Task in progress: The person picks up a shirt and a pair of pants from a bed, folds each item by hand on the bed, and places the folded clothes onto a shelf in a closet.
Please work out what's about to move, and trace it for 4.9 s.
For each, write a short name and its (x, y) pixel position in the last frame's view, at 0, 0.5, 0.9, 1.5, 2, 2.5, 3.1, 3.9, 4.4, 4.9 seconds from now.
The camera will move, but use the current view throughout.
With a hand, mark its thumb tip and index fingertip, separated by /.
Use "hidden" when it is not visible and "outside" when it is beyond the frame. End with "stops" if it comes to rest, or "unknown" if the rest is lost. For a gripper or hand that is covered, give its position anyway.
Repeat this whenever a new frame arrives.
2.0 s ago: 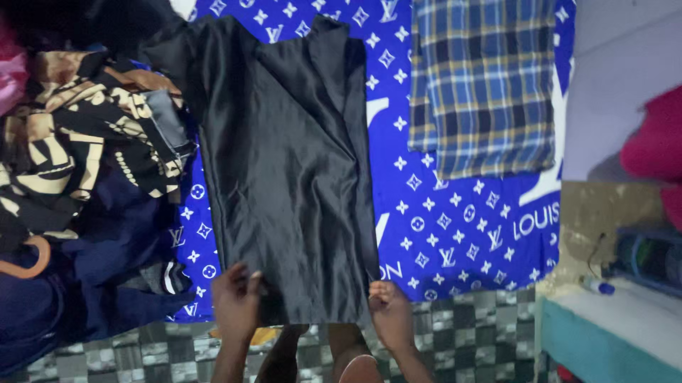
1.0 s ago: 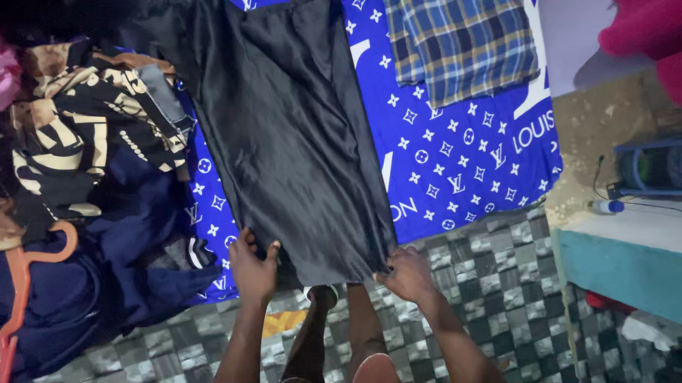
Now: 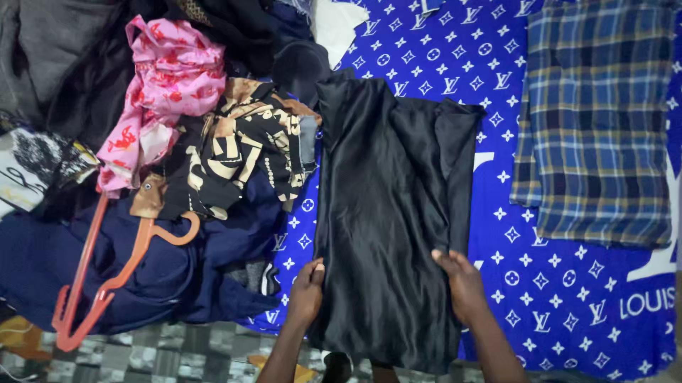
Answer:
black satin shirt: (390, 223) (387, 206) (392, 192) (379, 171) (371, 164) (385, 169) (383, 172) (385, 169) (385, 162) (386, 163)
left hand: (322, 264)/(321, 259) (323, 250)/(322, 253) (342, 203)/(330, 203) (323, 103)/(316, 110) (301, 77)/(311, 77) (342, 100)/(318, 83) (333, 111)/(327, 111) (352, 94)/(306, 77) (343, 64)/(355, 75) (344, 83)/(323, 69)
right hand: (438, 256)/(446, 255) (444, 209)/(454, 205) (436, 156)/(444, 151) (444, 97)/(446, 104) (480, 132)/(480, 133) (442, 137)/(472, 134) (436, 134)/(453, 119) (448, 116)/(439, 112) (452, 104)/(443, 103) (455, 107)/(468, 99)

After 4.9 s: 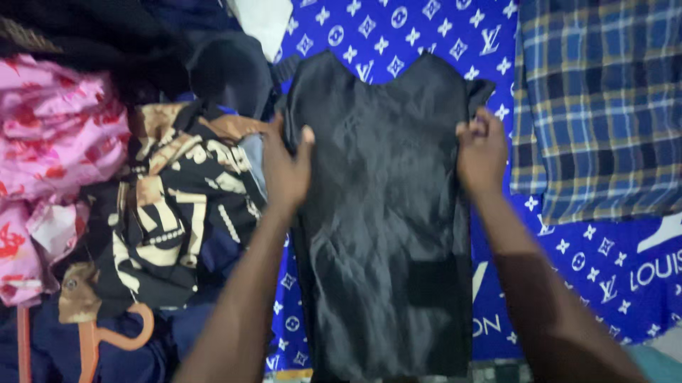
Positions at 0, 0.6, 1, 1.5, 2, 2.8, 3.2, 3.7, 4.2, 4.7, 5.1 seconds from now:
black satin shirt: (384, 218) (382, 230) (380, 233) (377, 221) (390, 237) (409, 349) (413, 369) (404, 281) (409, 275) (396, 281) (402, 278)
left hand: (309, 131)/(279, 115) (336, 273)/(310, 257) (334, 261)/(315, 249) (321, 270)/(295, 250) outside/(314, 370) outside outside (315, 282)/(339, 280) (424, 366)/(402, 318) (384, 382)/(348, 348) (374, 378)/(331, 345)
right hand: (460, 126)/(476, 111) (464, 165)/(467, 173) (447, 108)/(457, 92) (481, 141)/(486, 132) (479, 378)/(506, 350) outside outside (531, 265)/(493, 264) (401, 319)/(403, 283) (407, 349)/(422, 306) (475, 379)/(498, 341)

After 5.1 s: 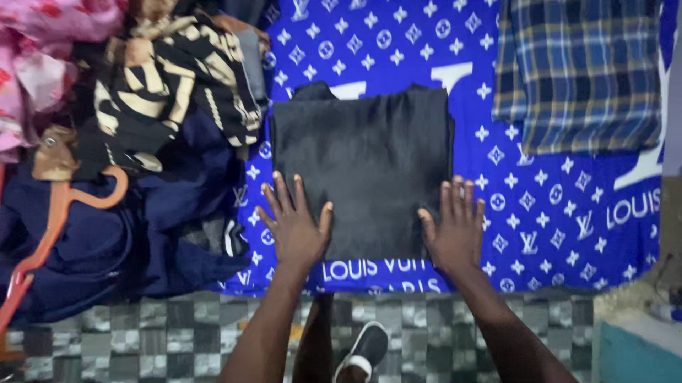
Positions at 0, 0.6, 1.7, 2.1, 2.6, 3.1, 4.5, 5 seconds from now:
black satin shirt: (362, 173) (362, 173) (370, 178) (369, 179) (370, 185) (355, 182) (381, 96) (349, 170)
left hand: (329, 204)/(294, 175) (319, 111)/(292, 80) (327, 275)/(296, 210) (318, 295)/(315, 231) (314, 287)/(315, 233) (307, 237)/(295, 218) (308, 49)/(294, 57) (290, 140)/(280, 144)
right hand: (419, 214)/(441, 183) (382, 97)/(403, 61) (408, 269)/(443, 213) (441, 285)/(436, 227) (459, 256)/(434, 220) (428, 259)/(456, 221) (469, 158)/(476, 140) (417, 184)/(423, 188)

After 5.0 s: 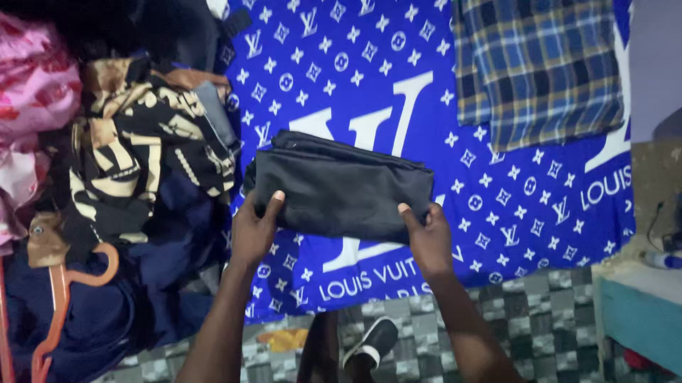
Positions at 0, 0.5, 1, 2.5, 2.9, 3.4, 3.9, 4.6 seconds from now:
black satin shirt: (343, 189) (341, 181) (341, 182) (352, 206) (360, 209) (362, 213) (353, 205) (362, 247)
left hand: (279, 191)/(273, 191) (331, 187)/(313, 157) (314, 163)/(286, 132) (294, 210)/(270, 214) (294, 233)/(278, 230) (330, 208)/(301, 196) (334, 211)/(291, 190) (304, 236)/(283, 226)
right hand: (403, 205)/(411, 204) (366, 193)/(379, 168) (385, 176)/(410, 148) (398, 262)/(392, 228) (421, 261)/(407, 246) (385, 231)/(382, 207) (396, 207)/(418, 179) (423, 254)/(418, 232)

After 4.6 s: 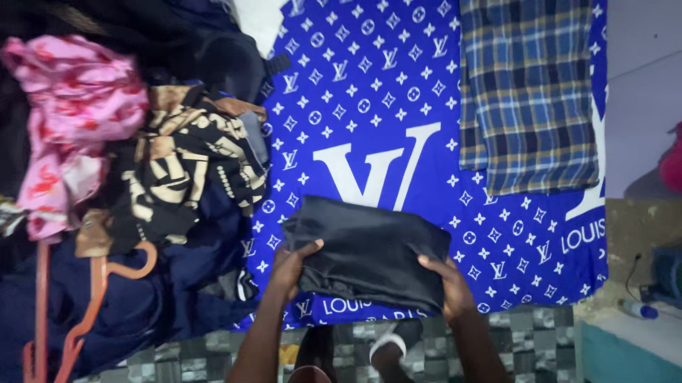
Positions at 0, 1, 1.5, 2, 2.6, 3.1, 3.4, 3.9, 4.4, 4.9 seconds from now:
black satin shirt: (368, 253) outside outside outside outside hidden hidden hidden hidden hidden
left hand: (317, 240)/(296, 232) outside outside outside unknown
right hand: (421, 260)/(415, 242) outside outside outside outside unknown

